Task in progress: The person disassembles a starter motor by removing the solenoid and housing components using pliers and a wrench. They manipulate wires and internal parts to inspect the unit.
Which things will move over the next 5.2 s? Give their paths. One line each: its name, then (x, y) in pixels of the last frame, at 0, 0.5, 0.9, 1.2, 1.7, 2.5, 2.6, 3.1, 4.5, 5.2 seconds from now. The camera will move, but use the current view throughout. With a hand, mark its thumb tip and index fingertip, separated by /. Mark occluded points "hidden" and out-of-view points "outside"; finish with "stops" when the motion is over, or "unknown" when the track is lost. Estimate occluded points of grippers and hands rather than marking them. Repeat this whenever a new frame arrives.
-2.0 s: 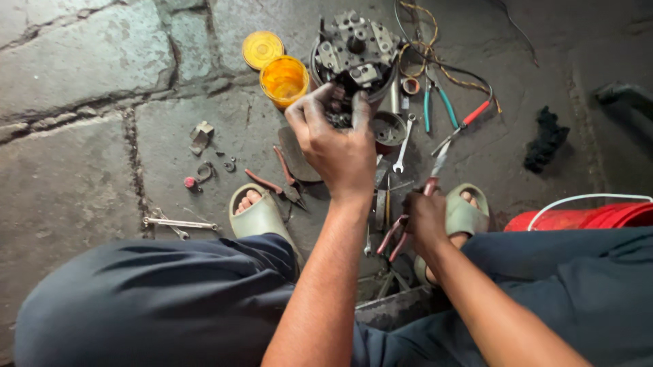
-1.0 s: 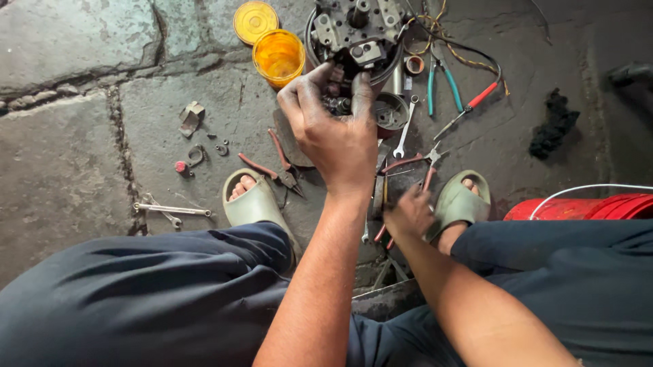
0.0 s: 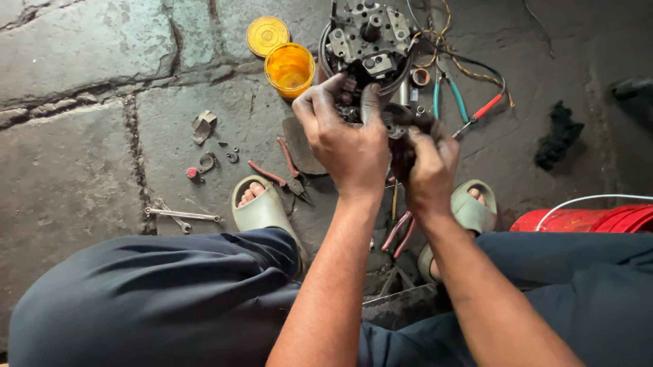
flat metal blade with hole: (408, 138) (388, 129) (384, 126) (383, 124) (384, 123) (388, 117) (388, 118) (393, 115) (412, 117) (398, 214)
left hand: (373, 86)/(340, 79) (372, 85)/(339, 78) (372, 86)/(342, 78) (372, 84)/(343, 79) (370, 82)/(345, 81) (365, 82)/(340, 84) (366, 83)/(339, 84) (359, 83)/(341, 85) (356, 85)/(339, 86) (339, 91)/(333, 83)
right hand: (417, 133)/(406, 130) (404, 103)/(399, 120) (399, 99)/(387, 103) (395, 99)/(385, 99) (393, 97)/(383, 100) (393, 97)/(382, 102) (395, 96)/(384, 102) (400, 95)/(387, 105) (421, 106)/(409, 115) (399, 211)/(399, 210)

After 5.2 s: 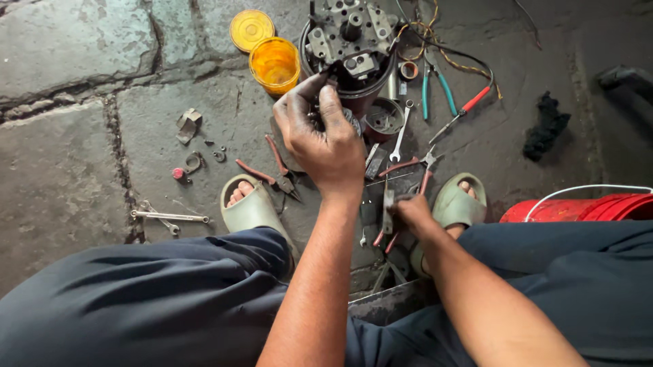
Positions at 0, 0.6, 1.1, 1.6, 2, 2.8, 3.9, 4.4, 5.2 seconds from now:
starter motor with brush plate: (349, 45) (351, 47) (348, 47) (349, 48) (349, 46) (349, 49) (343, 50) (353, 54) (383, 67)
red-handled circlip pliers: (422, 167) (422, 167) (422, 167) (428, 165) (480, 118) (380, 171) (389, 165) (387, 171) (386, 177)
left hand: (324, 89)/(319, 81) (326, 91)/(322, 83) (324, 92)/(320, 84) (325, 92)/(321, 84) (326, 90)/(322, 82) (332, 99)/(320, 85) (349, 96)/(317, 89) (342, 70)/(291, 12) (348, 80)/(420, 32)
right hand: (391, 207)/(391, 205) (402, 206)/(400, 208) (391, 199)/(427, 205) (423, 172)/(425, 186) (462, 122)/(474, 117) (386, 207)/(372, 203) (398, 203)/(383, 206) (393, 205)/(377, 200) (387, 205)/(375, 201)

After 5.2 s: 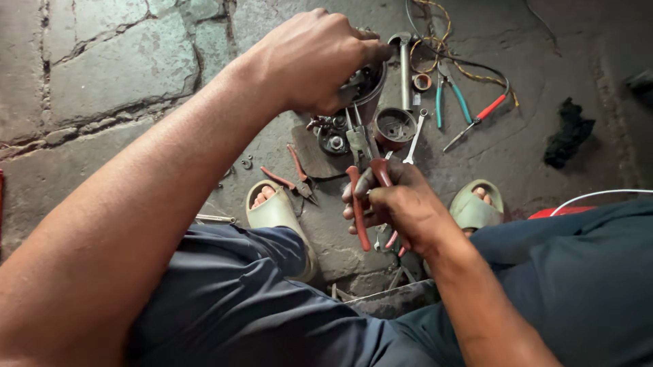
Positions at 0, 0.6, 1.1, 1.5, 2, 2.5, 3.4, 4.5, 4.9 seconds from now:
starter motor with brush plate: (359, 76) (356, 80) (360, 74) (364, 76) (370, 80) (362, 76) (357, 81) (351, 55) (350, 56)
red-handled circlip pliers: (365, 168) (358, 162) (361, 153) (353, 156) (353, 157) (352, 156) (349, 163) (368, 158) (363, 155)
left hand: (332, 88)/(389, 46) (342, 102)/(378, 40) (341, 100)/(355, 52) (344, 102)/(382, 38) (346, 105)/(386, 45) (338, 102)/(373, 44) (332, 104)/(371, 50) (354, 101)/(340, 16) (359, 100)/(336, 18)
right hand: (370, 196)/(361, 191) (371, 197)/(352, 182) (367, 187)/(347, 163) (357, 190)/(337, 179) (357, 194)/(338, 192) (365, 136)/(337, 166) (370, 147)/(332, 170) (386, 146)/(349, 170) (381, 143)/(345, 167)

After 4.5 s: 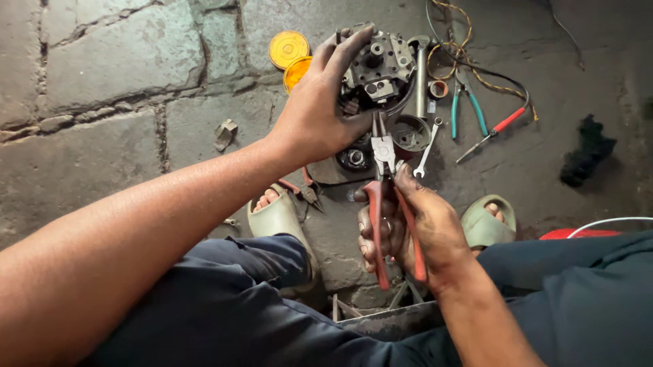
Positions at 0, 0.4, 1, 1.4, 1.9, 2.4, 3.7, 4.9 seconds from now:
starter motor with brush plate: (375, 69) (374, 70) (374, 70) (375, 72) (374, 72) (375, 74) (359, 72) (363, 77)
red-handled circlip pliers: (388, 183) (383, 179) (383, 179) (385, 177) (385, 176) (391, 176) (410, 194) (370, 179)
left hand: (374, 119)/(365, 26) (381, 117)/(361, 27) (383, 115)/(362, 28) (381, 113)/(361, 29) (383, 111)/(362, 32) (370, 117)/(361, 36) (379, 129)/(339, 30) (375, 129)/(344, 38)
right hand: (409, 171)/(366, 195) (404, 167)/(362, 191) (405, 165)/(358, 190) (409, 162)/(360, 190) (406, 160)/(359, 187) (405, 175)/(363, 178) (406, 208)/(392, 190) (403, 162)/(347, 191)

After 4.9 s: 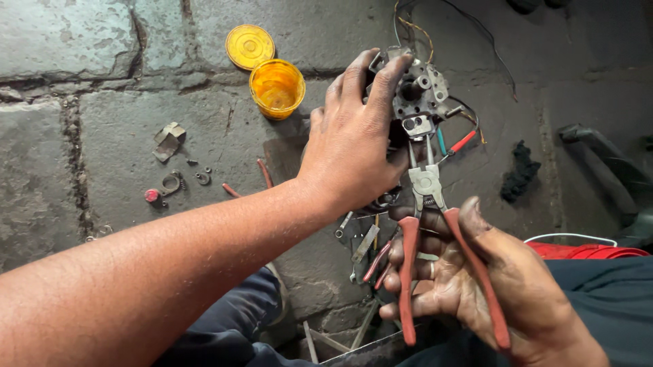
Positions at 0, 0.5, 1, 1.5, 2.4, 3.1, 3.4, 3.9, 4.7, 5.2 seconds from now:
starter motor with brush plate: (411, 100) (412, 100) (412, 98) (411, 97) (409, 97) (408, 94) (408, 91) (407, 89) (400, 91) (401, 91)
red-handled circlip pliers: (431, 216) (431, 215) (431, 213) (431, 207) (431, 209) (432, 214) (435, 215) (448, 217) (464, 228) (477, 229)
left hand: (408, 154)/(402, 54) (408, 150)/(402, 54) (406, 148)/(403, 50) (405, 146)/(401, 49) (403, 147)/(397, 49) (401, 145)/(396, 45) (410, 140)/(396, 38) (409, 135)/(392, 36) (393, 148)/(385, 39) (393, 145)/(388, 39)
right hand: (472, 201)/(400, 226) (472, 199)/(398, 221) (474, 199)/(398, 220) (472, 194)/(392, 212) (465, 194)/(393, 215) (464, 205)/(396, 222) (453, 203)/(391, 219) (448, 203)/(402, 217) (371, 221)/(390, 214) (366, 231)/(371, 230)

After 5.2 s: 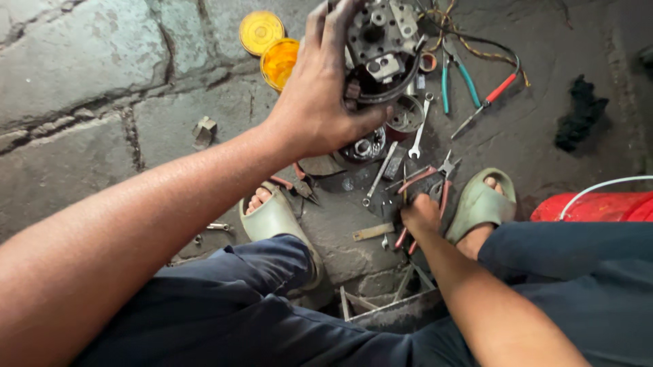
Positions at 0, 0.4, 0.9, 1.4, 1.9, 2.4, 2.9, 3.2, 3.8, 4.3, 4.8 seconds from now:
flat metal blade with hole: (373, 231) (373, 231) (367, 234) (400, 171) (365, 170) (363, 173) (407, 149) (414, 135) (453, 133) (393, 233) (393, 233)
left hand: (384, 109)/outside (386, 109)/outside (386, 111)/outside (387, 110)/outside (386, 105)/outside (381, 103)/outside (377, 104)/outside (378, 103)/outside (383, 108)/outside (384, 76)/outside (330, 120)/(301, 84)
right hand: (404, 206)/(410, 204) (409, 200)/(412, 197) (382, 234)/(380, 223) (403, 167)/(401, 163) (414, 116)/(403, 129) (398, 111)/(389, 131) (399, 105)/(395, 125) (407, 115)/(400, 133) (444, 133)/(438, 143) (415, 143)/(421, 153) outside

